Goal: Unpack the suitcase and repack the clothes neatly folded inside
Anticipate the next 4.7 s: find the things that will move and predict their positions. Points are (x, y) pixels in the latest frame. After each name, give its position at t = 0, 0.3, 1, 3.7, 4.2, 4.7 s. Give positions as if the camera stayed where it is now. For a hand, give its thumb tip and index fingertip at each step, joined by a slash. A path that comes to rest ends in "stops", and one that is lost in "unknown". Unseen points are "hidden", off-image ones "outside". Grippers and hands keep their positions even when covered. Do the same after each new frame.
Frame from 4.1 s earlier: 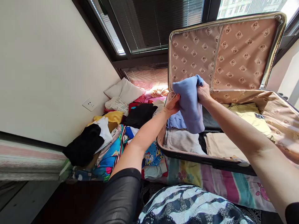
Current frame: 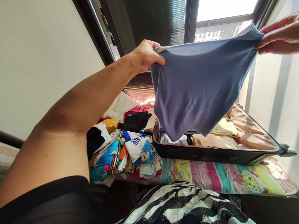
light blue top: (199, 87) (199, 85) (200, 73) hidden (180, 100) (174, 120)
left hand: (164, 65)/(161, 54) (171, 54)/(172, 39) (191, 57)/(196, 49) unknown

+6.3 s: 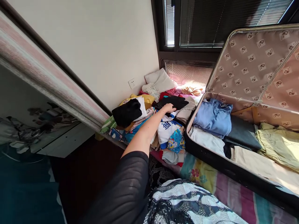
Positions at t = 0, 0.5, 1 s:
small black garment: (173, 103) (171, 102) (167, 93)
left hand: (176, 110)/(174, 107) (177, 108)/(174, 105) (168, 91)/(168, 92)

